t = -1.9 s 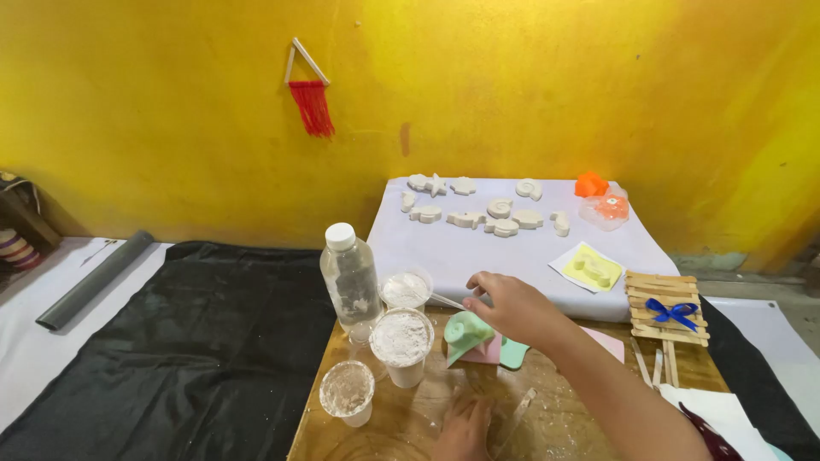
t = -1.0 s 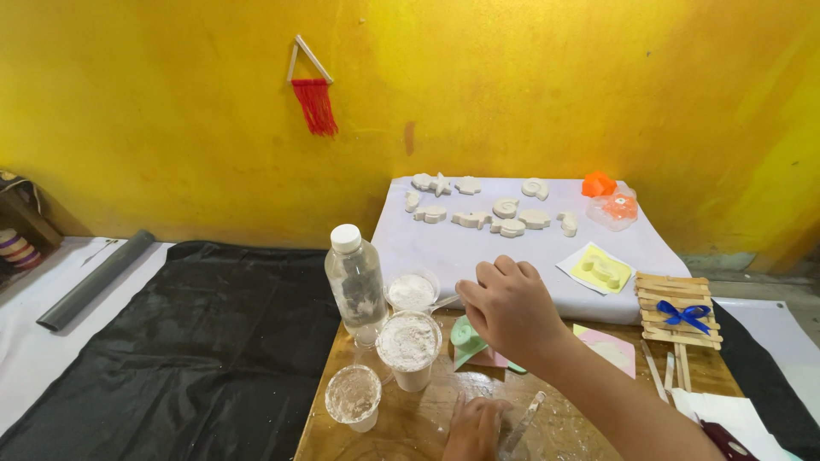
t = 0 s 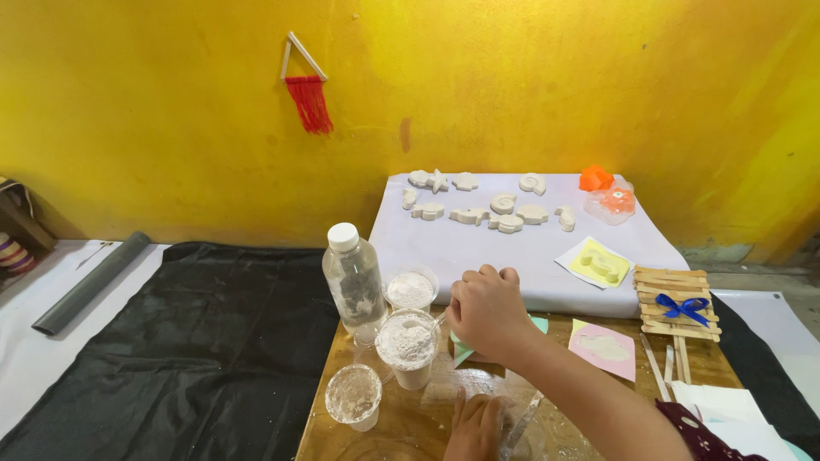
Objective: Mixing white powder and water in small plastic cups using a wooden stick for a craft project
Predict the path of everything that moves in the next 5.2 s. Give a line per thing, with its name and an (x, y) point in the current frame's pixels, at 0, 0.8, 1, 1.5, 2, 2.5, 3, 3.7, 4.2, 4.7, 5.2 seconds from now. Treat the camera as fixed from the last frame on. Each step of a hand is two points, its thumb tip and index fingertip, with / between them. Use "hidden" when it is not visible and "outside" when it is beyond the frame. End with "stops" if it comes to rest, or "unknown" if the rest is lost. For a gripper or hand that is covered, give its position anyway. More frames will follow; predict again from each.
clear plastic spoon: (438, 320) (438, 322) (439, 323) (439, 326) (499, 353) (561, 423) (558, 427) (538, 384) (427, 309) (434, 320) (437, 316)
left hand: (519, 435)/(511, 410) (511, 432)/(504, 402) (506, 440)/(503, 398) (514, 439)/(502, 406) outside/(511, 406) outside/(517, 408) outside/(524, 425) outside/(520, 432) outside/(508, 416) stops
right hand: (457, 303)/(470, 315) (474, 300)/(486, 319) (476, 302)/(485, 320) (478, 305)/(489, 324) (543, 331)/(555, 355) (604, 404)/(615, 427) (589, 411)/(596, 427) (592, 372)/(590, 385) (477, 296)/(451, 307) (456, 307)/(465, 327) (466, 297)/(475, 320)

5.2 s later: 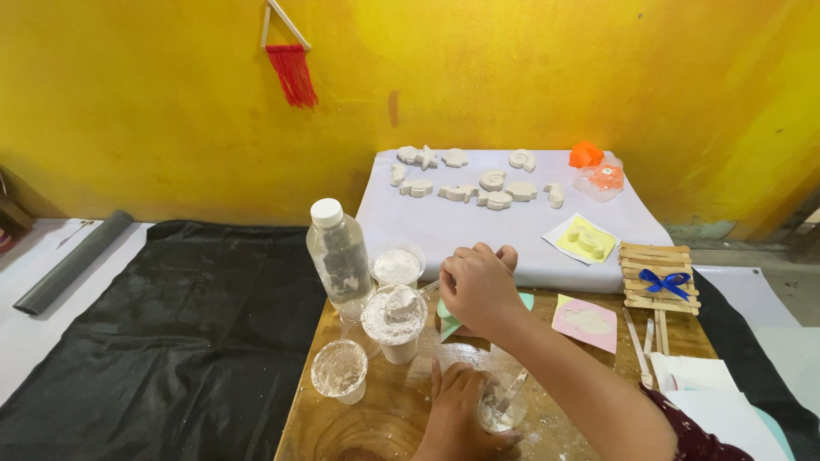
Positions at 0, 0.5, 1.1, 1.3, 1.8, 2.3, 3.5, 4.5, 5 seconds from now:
clear plastic spoon: (424, 291) (429, 297) (430, 299) (431, 296) (430, 297) (480, 326) (546, 399) (516, 358) (507, 351)
right hand: (454, 272)/(462, 295) (462, 280)/(468, 302) (461, 283)/(469, 304) (460, 283)/(463, 300) (466, 285)/(463, 305) (522, 308)/(518, 336) (587, 402)/(580, 399) (526, 375)/(529, 360) (517, 360)/(523, 355)

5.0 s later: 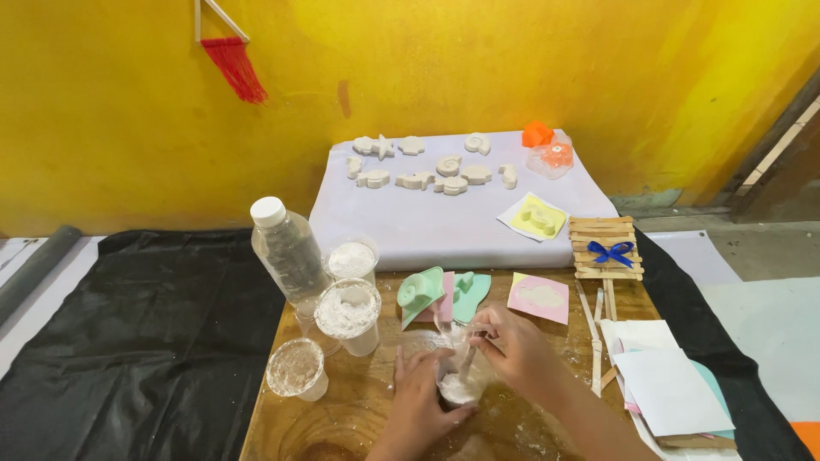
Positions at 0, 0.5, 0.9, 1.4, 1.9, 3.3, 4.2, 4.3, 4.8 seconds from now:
clear plastic spoon: (459, 333) (405, 282) (359, 285) (362, 293) (359, 299) (375, 289) stops
wooden stirring stick: (466, 361) (452, 398) stops
right hand: (468, 341)/(475, 335) (444, 279)/(448, 289) (405, 267)/(389, 282) (402, 278)/(396, 300) (410, 280)/(393, 297) (399, 271)/(411, 292) (406, 271)/(407, 294) (406, 271)/(411, 295) (408, 272)/(417, 296)

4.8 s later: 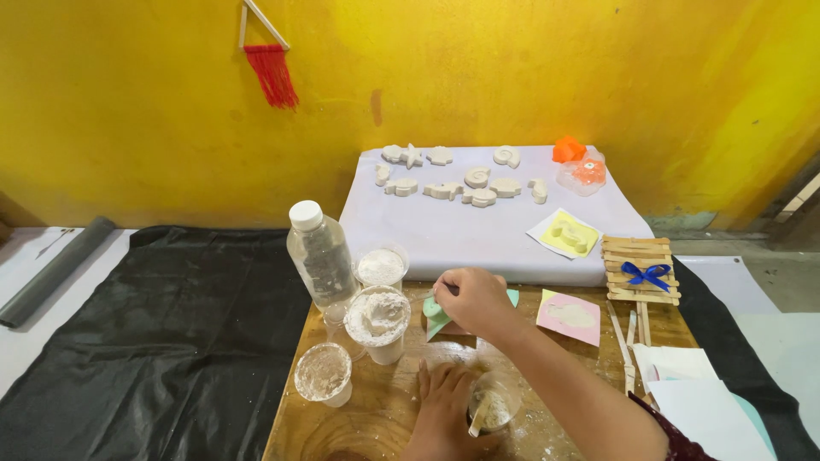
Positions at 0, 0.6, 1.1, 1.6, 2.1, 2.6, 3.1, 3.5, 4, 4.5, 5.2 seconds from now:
clear plastic spoon: (414, 301) (465, 310) (539, 375) (530, 390) (529, 395) (531, 359) (407, 287) (400, 299) (409, 300) (459, 302) (540, 391)
right hand: (441, 284)/(450, 309) (501, 296)/(503, 323) (573, 364)/(571, 386) (560, 384)/(562, 394) (566, 393)/(558, 399) (572, 349)/(573, 367) (444, 278)/(444, 298) (419, 284)/(434, 305) (436, 286)/(445, 307) (506, 291)/(499, 316) (574, 390)/(584, 404)

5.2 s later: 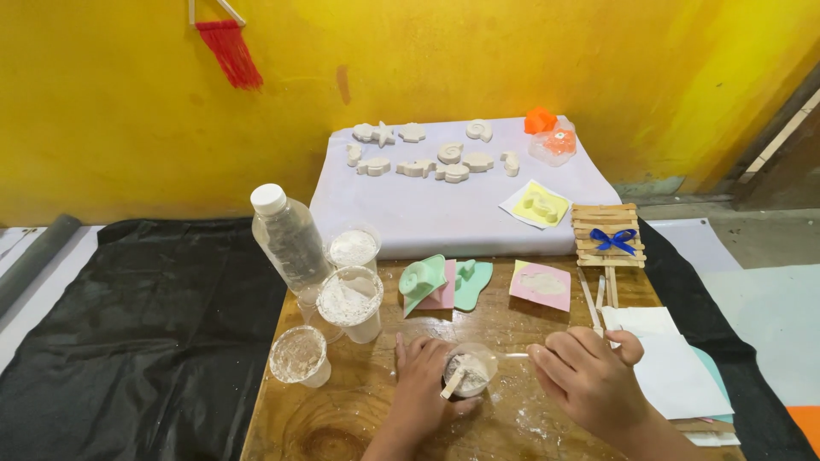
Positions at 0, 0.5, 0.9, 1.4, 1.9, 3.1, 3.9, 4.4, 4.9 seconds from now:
clear plastic spoon: (506, 356) (382, 275) (343, 284) (355, 276) stops
small clear mixing cup: (470, 370) (473, 373) (470, 380) (460, 388) (467, 368) (457, 360) stops
white paper square: (676, 375) (676, 375) (676, 375) (676, 375) (668, 373) (634, 300) (539, 290) (540, 280) (470, 189)
pink square mold: (541, 284) (541, 284) (541, 284) (541, 284) (541, 284) (541, 284) hidden hidden (471, 187)
left hand: (483, 407)/(456, 349) (478, 410)/(464, 352) (476, 410)/(461, 342) (473, 401)/(469, 357) (479, 400)/(464, 345) (412, 379)/(401, 340) (413, 374)/(397, 338) (411, 372)/(395, 339) (406, 345)/(421, 342)
right hand: (537, 352)/(547, 365) (421, 258)/(417, 278) (373, 265)/(370, 288) (381, 291)/(374, 282) (663, 375)/(707, 352) (674, 301)/(665, 298) (550, 288)/(576, 302) (547, 276)/(554, 256) (492, 190)/(485, 189)

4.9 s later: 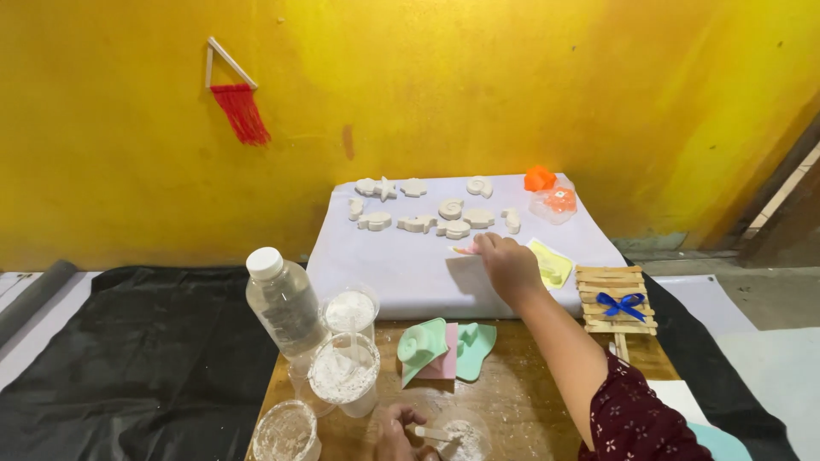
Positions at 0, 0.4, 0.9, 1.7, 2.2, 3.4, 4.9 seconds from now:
small clear mixing cup: (461, 438) (461, 438) (461, 438) (461, 438) (464, 449) outside hidden
white paper square: (470, 251) (463, 274) (467, 268) (467, 257) (467, 265) stops
pink square mold: (471, 248) (461, 277) (464, 271) (453, 262) (462, 265) stops
clear water bottle with white cap: (286, 307) (286, 307) (286, 307) (286, 307) (285, 313) (574, 402) outside
left hand: (403, 421)/(420, 417) (405, 423)/(421, 424) (407, 428)/(416, 415) (467, 434)/(438, 408) (440, 418)/(452, 417) outside/(442, 412) unknown
right hand: (493, 250)/(486, 251) (491, 281)/(474, 273) (486, 283)/(483, 287) (459, 274)/(451, 258) (229, 298)/(272, 262) (523, 339)/(569, 323) outside

